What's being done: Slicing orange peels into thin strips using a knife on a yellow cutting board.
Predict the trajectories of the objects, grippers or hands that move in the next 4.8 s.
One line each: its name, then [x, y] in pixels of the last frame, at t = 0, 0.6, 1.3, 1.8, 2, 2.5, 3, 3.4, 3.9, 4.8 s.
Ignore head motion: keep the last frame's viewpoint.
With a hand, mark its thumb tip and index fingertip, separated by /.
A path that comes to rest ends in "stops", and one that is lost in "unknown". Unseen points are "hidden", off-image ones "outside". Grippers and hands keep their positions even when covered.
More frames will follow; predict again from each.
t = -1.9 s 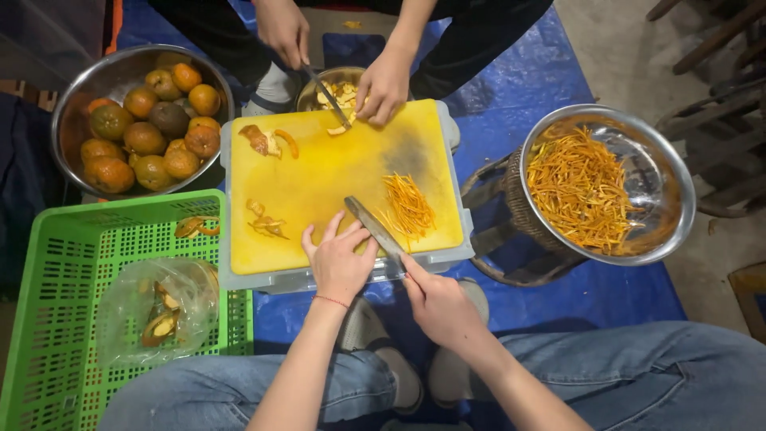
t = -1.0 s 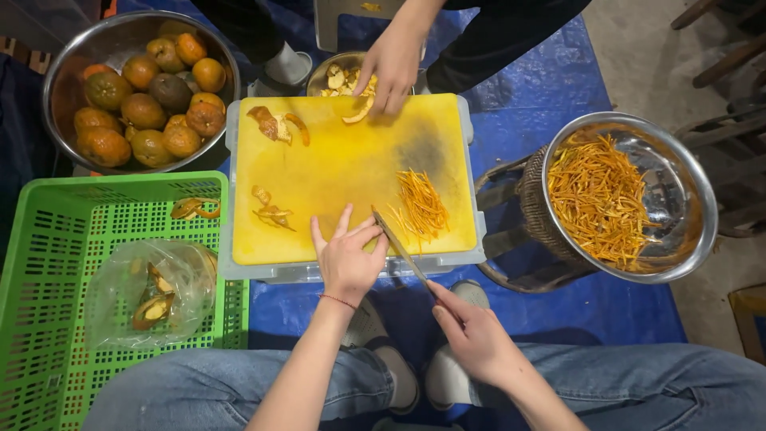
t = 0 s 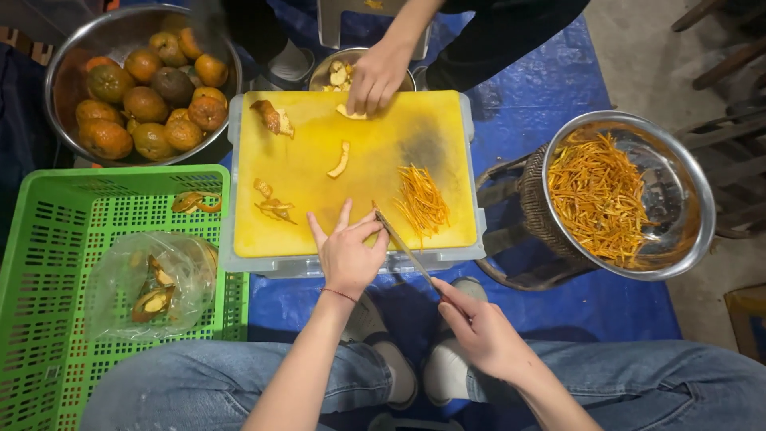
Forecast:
knife with red handle: [415, 262] [401, 244] [406, 255] [405, 255] [408, 260] [397, 241] [405, 257] [405, 256] [415, 242] [424, 253]
left hand: [386, 229]/[392, 237] [382, 232]/[385, 229] [384, 228]/[389, 233] [383, 231]/[386, 237] [385, 230]/[388, 235] [380, 232]/[382, 229] [382, 232]/[387, 236] [382, 232]/[388, 234] [379, 233]/[385, 227] [330, 203]/[337, 189]
right hand: [445, 305]/[432, 278] [421, 286]/[414, 257] [430, 295]/[417, 269] [429, 299]/[417, 271] [435, 299]/[422, 273] [417, 277]/[409, 250] [428, 298]/[420, 272] [428, 289]/[417, 264] [434, 277]/[421, 256] [446, 276]/[426, 262]

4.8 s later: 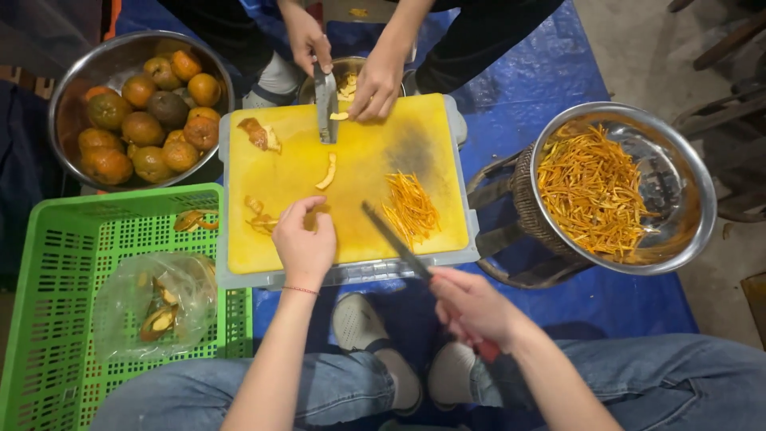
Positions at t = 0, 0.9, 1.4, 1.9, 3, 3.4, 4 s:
knife with red handle: [413, 261] [437, 239] [465, 228] [436, 261] [403, 263] [398, 254] [402, 259]
long curved orange peel piece: [329, 174] [329, 174] [329, 174] [360, 224] [364, 243] stops
left hand: [318, 217]/[324, 202] [385, 258]/[402, 236] [320, 187]/[296, 174] [346, 221]/[352, 218] [377, 234]/[373, 235] [377, 234]/[374, 231] [379, 235]/[378, 228]
right hand: [435, 283]/[417, 269] [450, 273]/[449, 240] [476, 266]/[479, 239] [460, 297]/[451, 274] [422, 302]/[410, 275] [422, 294]/[406, 271] [423, 296]/[413, 272]

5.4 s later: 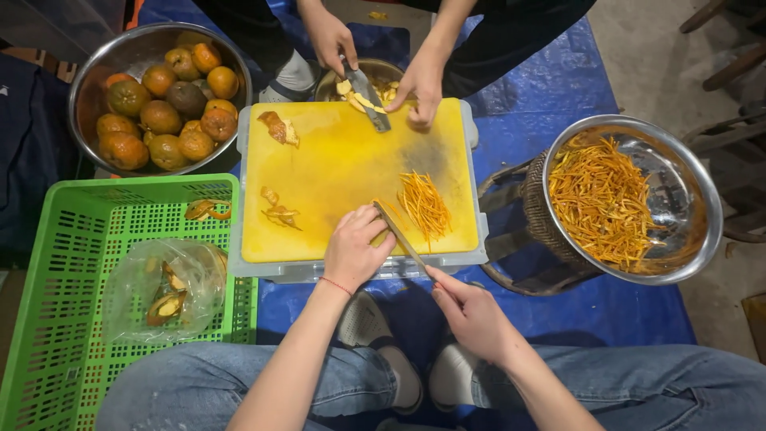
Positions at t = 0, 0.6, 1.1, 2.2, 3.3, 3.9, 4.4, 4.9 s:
right hand: [440, 293]/[427, 267] [429, 284]/[419, 257] [434, 294]/[425, 268] [428, 272]/[413, 258] [444, 281]/[427, 262] [446, 280]/[427, 263] [431, 265]/[415, 249] [440, 272]/[417, 267]

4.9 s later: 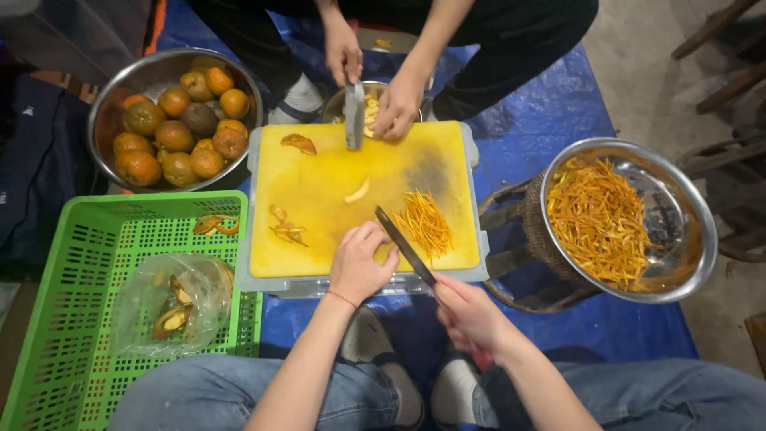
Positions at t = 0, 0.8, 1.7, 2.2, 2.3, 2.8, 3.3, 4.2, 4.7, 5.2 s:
knife with red handle: [421, 269] [443, 286] [436, 279] [421, 281] [421, 280] [419, 277] [417, 269] [412, 269] [416, 265] [410, 269]
curved orange peel piece: [358, 193] [358, 193] [383, 224] [397, 241] [402, 241] [399, 241] [396, 246] [388, 259] [382, 239] [382, 252]
left hand: [396, 248]/[390, 246] [390, 245]/[400, 242] [370, 195]/[375, 193] [371, 253]/[371, 241] [379, 249]/[381, 243] [392, 246]/[392, 251] stops
right hand: [440, 287]/[418, 282] [458, 314]/[448, 290] [452, 306]/[440, 283] [438, 321]/[432, 293] [439, 319]/[431, 292] [437, 322]/[429, 293] [433, 310]/[427, 280] [426, 308]/[422, 283] [433, 299]/[423, 278] [425, 306]/[416, 281]

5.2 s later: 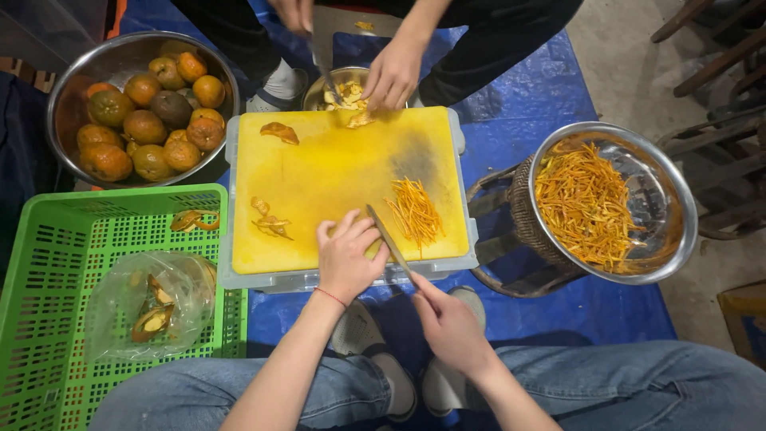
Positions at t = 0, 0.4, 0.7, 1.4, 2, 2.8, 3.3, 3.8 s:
knife with red handle: [401, 260] [405, 258] [410, 262] [394, 251] [408, 261] [416, 280] [403, 254] [415, 268]
right hand: [418, 297]/[408, 271] [424, 287]/[411, 270] [429, 299]/[423, 274] [409, 282]/[402, 261] [427, 292]/[415, 272] [434, 302]/[416, 281] [416, 270]/[405, 256] [431, 283]/[410, 264]

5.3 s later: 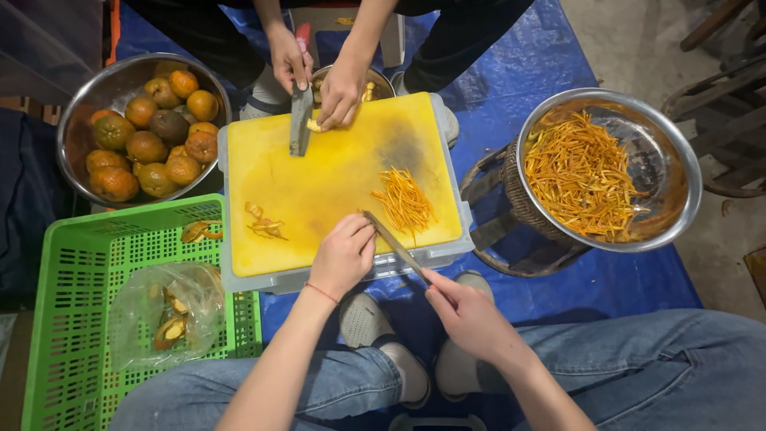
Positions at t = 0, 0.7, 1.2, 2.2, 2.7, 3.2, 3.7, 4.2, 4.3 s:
knife with red handle: [408, 260] [400, 257] [397, 257] [401, 260] [395, 253] [391, 252] [400, 260] [392, 251] [394, 259]
right hand: [432, 291]/[419, 270] [421, 288]/[410, 266] [417, 294]/[410, 269] [425, 294]/[415, 269] [416, 288]/[407, 264] [412, 281]/[403, 260] [426, 294]/[416, 270] [416, 284]/[408, 260] [417, 295]/[409, 270]

